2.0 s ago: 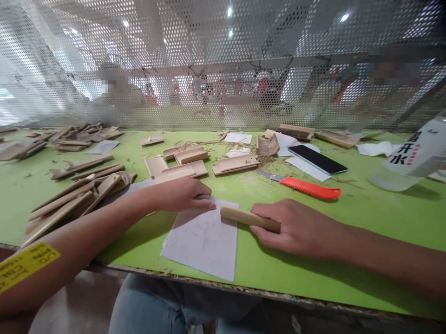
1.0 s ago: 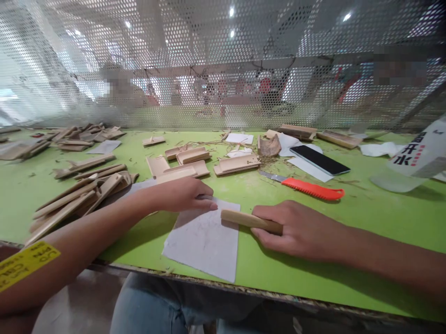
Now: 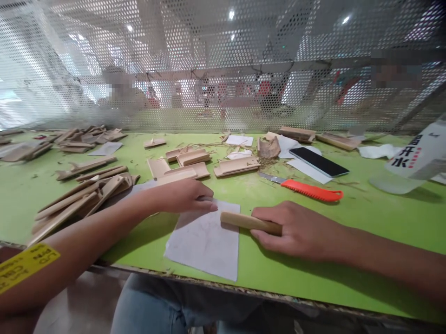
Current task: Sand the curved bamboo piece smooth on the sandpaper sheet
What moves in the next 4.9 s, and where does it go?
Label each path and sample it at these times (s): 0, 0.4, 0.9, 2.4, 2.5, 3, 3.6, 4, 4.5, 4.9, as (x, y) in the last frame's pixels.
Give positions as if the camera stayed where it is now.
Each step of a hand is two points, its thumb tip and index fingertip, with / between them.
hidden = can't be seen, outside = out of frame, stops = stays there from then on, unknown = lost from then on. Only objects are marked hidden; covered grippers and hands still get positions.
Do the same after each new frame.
curved bamboo piece: (251, 223) (252, 210) (251, 222) (253, 212) (253, 212) (254, 208) (251, 219) (254, 207) (253, 219) (254, 208)
right hand: (257, 229)/(271, 233) (256, 222)/(269, 227) (256, 225)/(269, 230) (259, 222)/(272, 225) (260, 222)/(272, 225) (258, 219)/(271, 222) (258, 227)/(271, 231) (259, 221)/(271, 226) (261, 227)/(274, 231) (259, 224)/(272, 228)

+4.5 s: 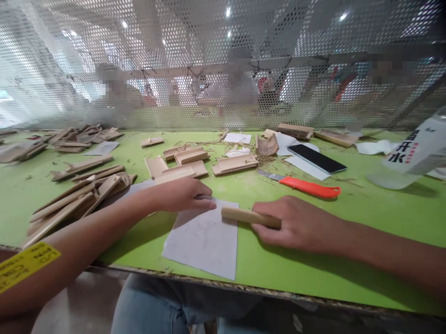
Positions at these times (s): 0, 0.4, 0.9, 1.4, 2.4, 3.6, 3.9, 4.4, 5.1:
curved bamboo piece: (252, 217) (252, 206) (250, 221) (252, 214) (252, 224) (252, 214) stops

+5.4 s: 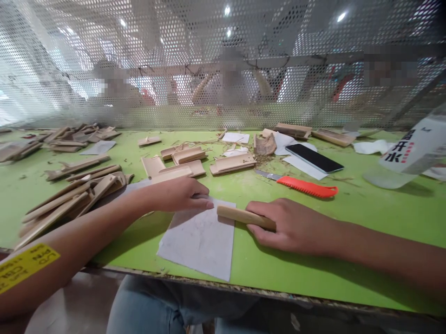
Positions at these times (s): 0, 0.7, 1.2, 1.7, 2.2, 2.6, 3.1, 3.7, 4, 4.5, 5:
curved bamboo piece: (246, 217) (245, 223) (247, 218) (248, 210) (247, 218) (247, 218) (247, 237) (248, 223) (247, 213) (246, 229) (247, 211)
right hand: (253, 229)/(261, 231) (254, 231)/(266, 233) (254, 231)/(267, 233) (254, 225)/(265, 228) (256, 228)/(268, 230) (257, 230)/(268, 234) (257, 239)/(269, 241) (256, 231)/(268, 234) (255, 228)/(268, 230) (256, 236)/(268, 238) (254, 228)/(267, 231)

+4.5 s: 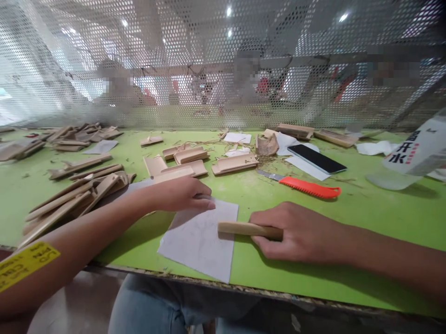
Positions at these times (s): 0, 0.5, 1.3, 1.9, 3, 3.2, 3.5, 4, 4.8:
curved bamboo piece: (250, 229) (251, 211) (251, 229) (251, 227) (250, 220) (250, 219) (251, 220) (249, 230) (252, 215)
right hand: (260, 236)/(272, 238) (257, 228)/(271, 231) (261, 234)/(273, 237) (260, 231)/(273, 233) (259, 232)/(272, 233) (258, 226)/(271, 229) (258, 231)/(275, 231) (259, 238)/(273, 239) (259, 225)/(273, 227)

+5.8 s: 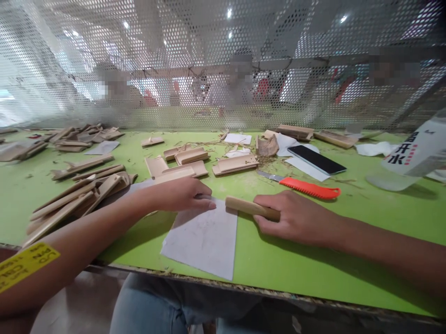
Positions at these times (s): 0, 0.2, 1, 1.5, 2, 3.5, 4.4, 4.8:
curved bamboo piece: (253, 209) (250, 220) (252, 213) (252, 213) (252, 224) (252, 230) (253, 217) (252, 218)
right hand: (259, 222)/(270, 225) (258, 228)/(271, 230) (259, 228)/(272, 230) (258, 222)/(272, 224) (260, 233)/(272, 235) (260, 236)/(274, 237) (259, 230)/(273, 231) (259, 228)/(272, 230)

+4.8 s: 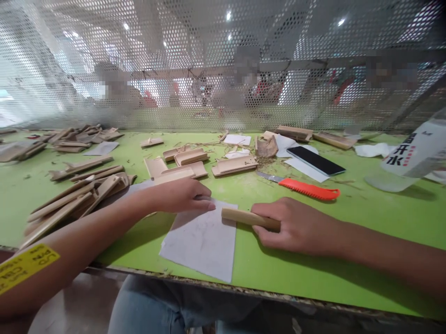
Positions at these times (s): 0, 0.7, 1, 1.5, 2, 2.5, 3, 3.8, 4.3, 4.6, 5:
curved bamboo piece: (251, 219) (249, 230) (249, 229) (251, 216) (249, 231) (250, 232) (250, 213) (249, 227) (250, 234) (249, 225) (249, 230)
right hand: (258, 229)/(271, 231) (258, 240)/(273, 240) (258, 237)/(271, 238) (257, 232)/(271, 234) (257, 240)/(273, 241) (260, 236)/(270, 239) (258, 230)/(271, 233) (260, 238)/(271, 240) (258, 238)/(274, 238) (258, 235)/(258, 233) (259, 238)/(268, 235)

